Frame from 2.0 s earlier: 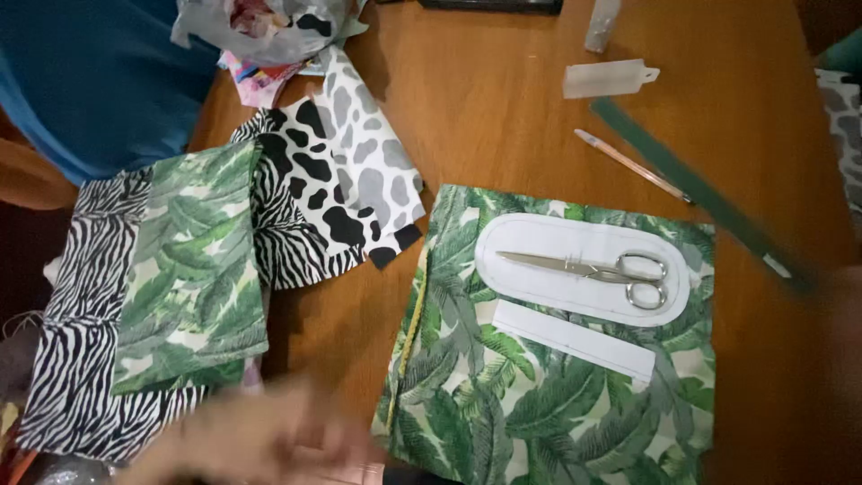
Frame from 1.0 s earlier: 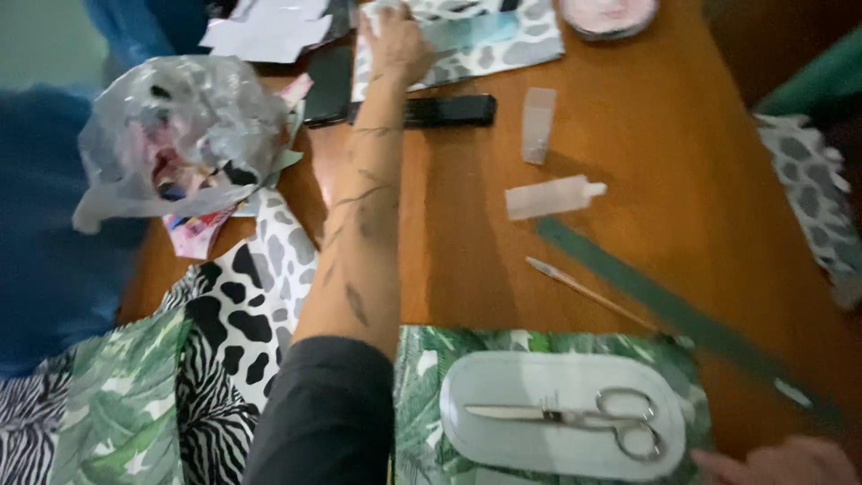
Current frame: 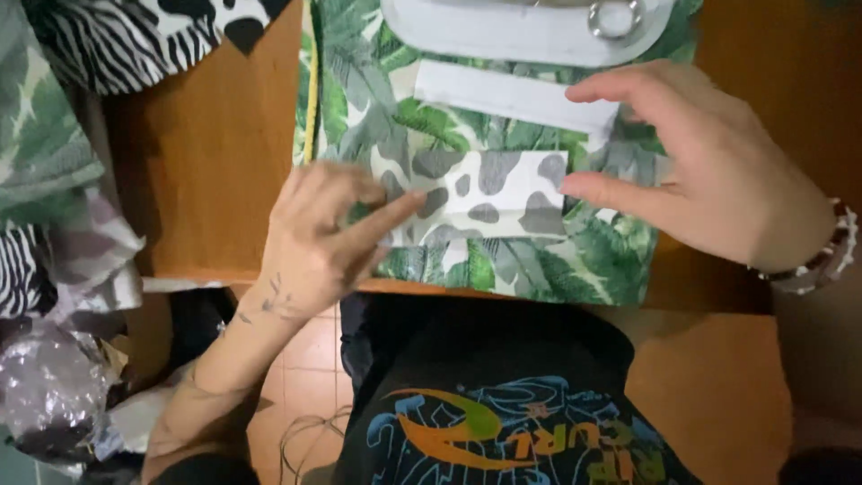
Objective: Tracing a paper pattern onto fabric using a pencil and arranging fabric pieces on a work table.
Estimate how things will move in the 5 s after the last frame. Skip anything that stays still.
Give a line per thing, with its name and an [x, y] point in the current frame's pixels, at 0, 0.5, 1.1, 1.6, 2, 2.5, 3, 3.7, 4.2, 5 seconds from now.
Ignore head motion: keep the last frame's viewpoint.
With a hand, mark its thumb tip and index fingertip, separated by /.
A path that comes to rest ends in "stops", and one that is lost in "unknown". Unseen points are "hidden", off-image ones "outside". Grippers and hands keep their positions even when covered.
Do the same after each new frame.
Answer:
oval white paper pattern: [525, 20] [525, 20] [525, 20] [525, 20] [525, 20] [492, 12] outside [505, 38] [491, 66] [476, 139]
rectangular white paper strip: [512, 96] [512, 96] [512, 96] [512, 96] [512, 96] [512, 96] [487, 98] [486, 129] stops
metal scissors: [572, 5] [572, 5] [572, 5] [572, 5] [572, 5] [572, 5] outside [498, 61] [497, 164] [497, 164]
cow-print fabric strip: [471, 195] [464, 203] [480, 227] [467, 218] [477, 226] [485, 227] [433, 91] outside outside outside
left hand: [402, 205]/[416, 189] [409, 202]/[422, 183] [401, 247]/[435, 204] [403, 269]/[402, 179] [427, 291]/[437, 208] [459, 265]/[481, 215] unknown
right hand: [577, 194]/[576, 95] [546, 217]/[545, 144] [576, 205]/[579, 198] [638, 125]/[650, 108] [601, 145]/[614, 110] [509, 117]/outside [502, 119]/outside [495, 188]/[483, 63] [515, 82]/[528, 1] [510, 117]/[493, 84]

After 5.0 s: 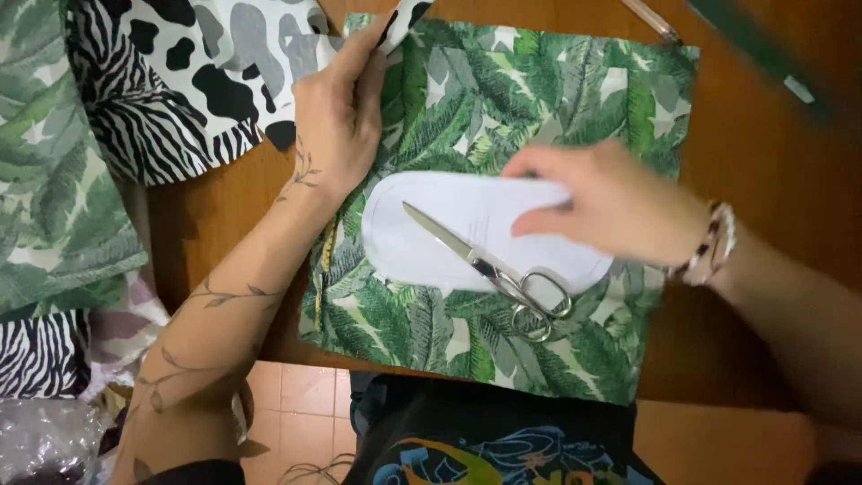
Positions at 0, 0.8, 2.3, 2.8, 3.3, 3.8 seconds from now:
oval white paper pattern: [488, 232] [527, 125] [530, 123] stops
orange and clear pen: [651, 19] [651, 19] [651, 19] [651, 19] [651, 19] outside
cow-print fabric strip: [377, 34] hidden [260, 79] stops
left hand: [374, 59]/[389, 19] [111, 33]/[145, 46] [540, 162]/[559, 131] [543, 170]/[564, 137] [589, 155]/[608, 123] [582, 166]/[615, 114]
right hand: [520, 222]/[504, 190] [571, 134]/[569, 58] [588, 210]/[613, 137] [623, 173]/[623, 126] [626, 177]/[625, 145] outside

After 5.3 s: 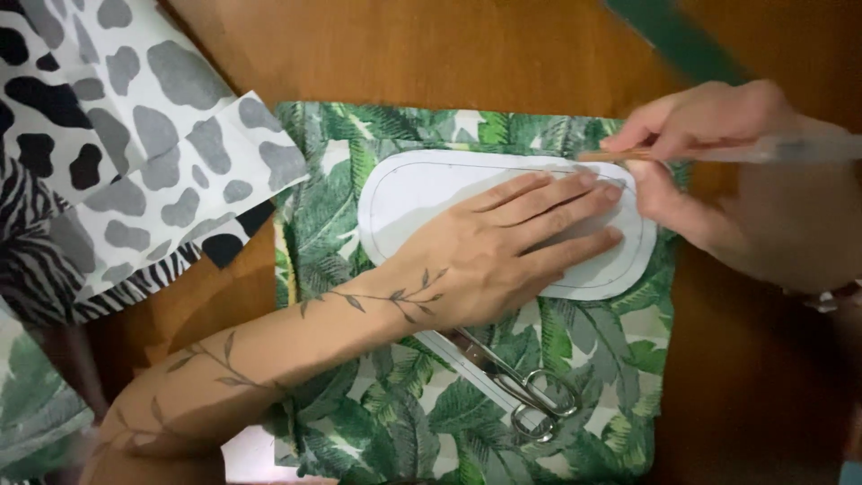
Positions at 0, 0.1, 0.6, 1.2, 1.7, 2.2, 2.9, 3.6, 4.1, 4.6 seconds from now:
oval white paper pattern: [508, 225] [508, 225] [508, 225] [508, 225] [508, 225] [508, 225] [508, 225] [508, 225] [510, 241] [519, 179]
rectangular white paper strip: [474, 373] [474, 373] [474, 373] [474, 373] [474, 373] [474, 373] [474, 373] [474, 373] [487, 414] [480, 429]
metal scissors: [496, 370] [496, 370] [496, 370] [496, 370] [496, 370] [496, 370] [496, 370] [496, 369] [496, 385] [481, 397]
orange and clear pen: [721, 152] [720, 148] [725, 156] [756, 169] [789, 203] [795, 231] [847, 232] [539, 157] [520, 183] [492, 83]
left hand: [560, 273]/[614, 231] [558, 271]/[616, 230] [563, 269]/[618, 228] [561, 275]/[624, 229] [562, 287]/[631, 234] [564, 281]/[647, 238] [580, 293]/[650, 239] [457, 377]/[479, 351] [469, 383]/[465, 363] [440, 384]/[449, 378]
right hand: [628, 168]/[620, 177] [628, 161]/[620, 170] [640, 174]/[632, 181] [656, 191]/[665, 191] [683, 198]/[705, 193] [702, 215]/[723, 217] [732, 219]/[737, 229] [561, 115]/[559, 110] [533, 280]/[522, 168] [523, 126]/[526, 111]

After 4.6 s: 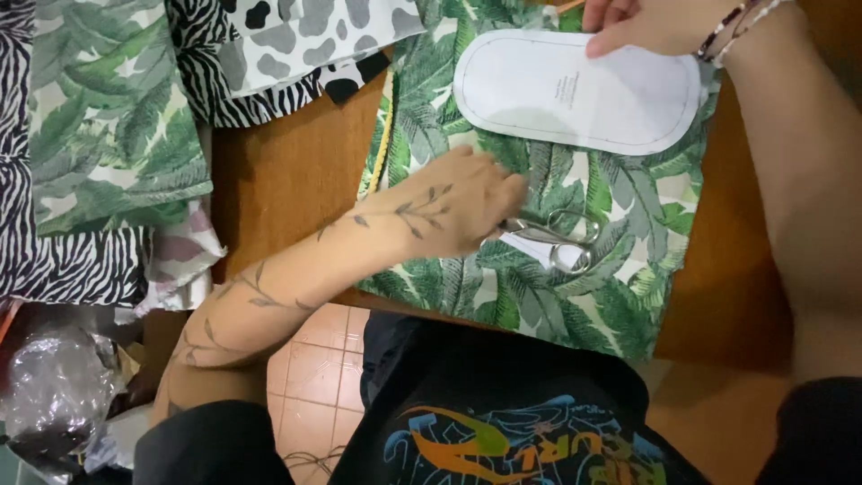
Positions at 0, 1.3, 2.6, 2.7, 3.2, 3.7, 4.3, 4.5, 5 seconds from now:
oval white paper pattern: [576, 92] outside [630, 19] [630, 19] [630, 19] [630, 19] hidden hidden hidden
rectangular white paper strip: [525, 248] [317, 3] [294, 36] stops
metal scissors: [528, 226] outside [286, 30] stops
green leaf-print fabric with yellow edge: [536, 186] [536, 186] [526, 187] [530, 180] [526, 178] [578, 121] [533, 193] [529, 188] [528, 182]
left hand: [493, 220]/[501, 217] [289, 7]/outside [394, 103]/[394, 96] [386, 97]/[393, 91] [395, 148]/[405, 132] [364, 91]/[352, 37] [398, 233]/[396, 215] [408, 220]/[400, 195] [412, 205]/[402, 180]
right hand: [587, 47]/[590, 38] outside [667, 126]/[701, 49] [671, 121]/[702, 48] [661, 227]/[654, 186] [734, 215]/[746, 182] [660, 305]/[671, 252] [656, 251]/[666, 223] [657, 219]/[661, 212]

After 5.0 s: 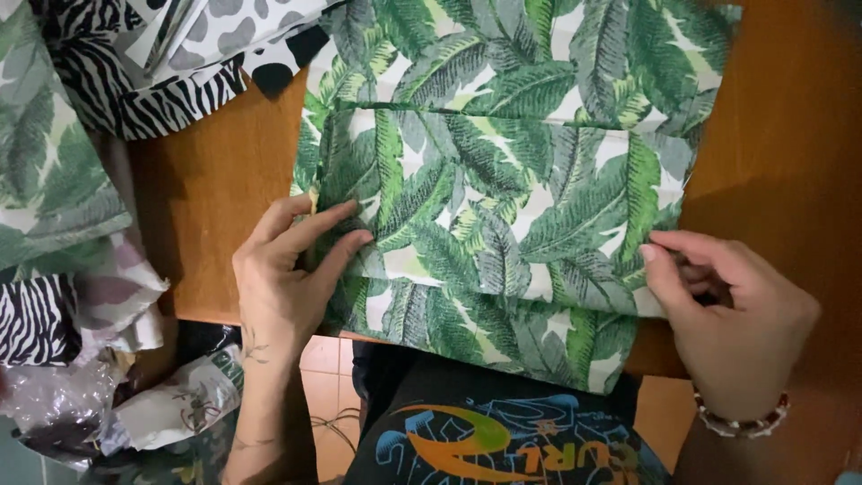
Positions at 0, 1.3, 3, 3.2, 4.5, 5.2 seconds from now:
left hand: [363, 234]/[347, 205] [558, 269]/[573, 206] [472, 275]/[437, 168] [467, 282]/[448, 203] [549, 257]/[560, 198] [549, 247]/[560, 196]
right hand: [651, 242]/[656, 234] [627, 238]/[648, 225] unknown

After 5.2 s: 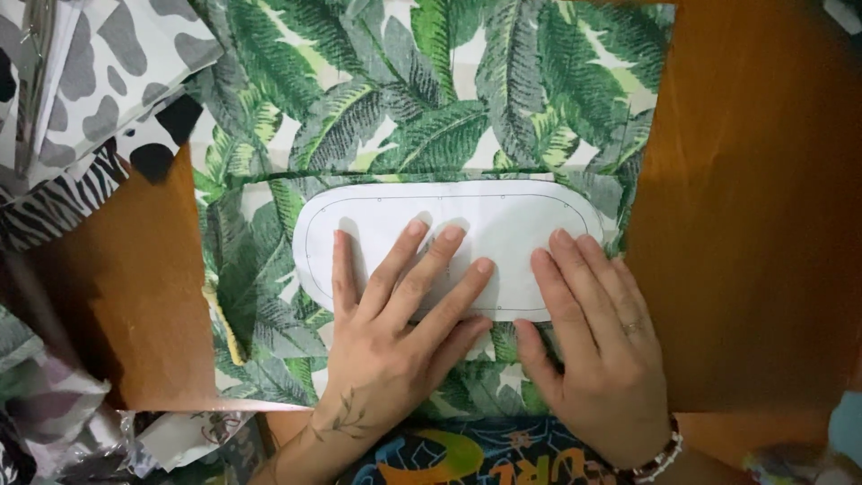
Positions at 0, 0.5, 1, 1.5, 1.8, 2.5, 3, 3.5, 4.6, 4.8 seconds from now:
orange and clear pen: [361, 6] [361, 6] [361, 6] [361, 6] [361, 6] [607, 190] [758, 303] [737, 319] [711, 370] [715, 350]
left hand: [488, 314]/[489, 264] [490, 316]/[486, 264] [489, 313]/[485, 261] [514, 298]/[526, 264] [517, 306]/[556, 256] [545, 316]/[580, 272] [552, 328]/[585, 293] [552, 322]/[580, 305] [552, 324]/[582, 306] [552, 324]/[578, 314]
right hand: [520, 319]/[535, 257] [521, 316]/[542, 253] [520, 315]/[540, 253] [517, 329]/[536, 254] [581, 277]/[559, 222] [763, 189]/[702, 185] [651, 274]/[662, 262] [646, 280]/[657, 271] [636, 325]/[636, 320] [640, 312]/[639, 304]

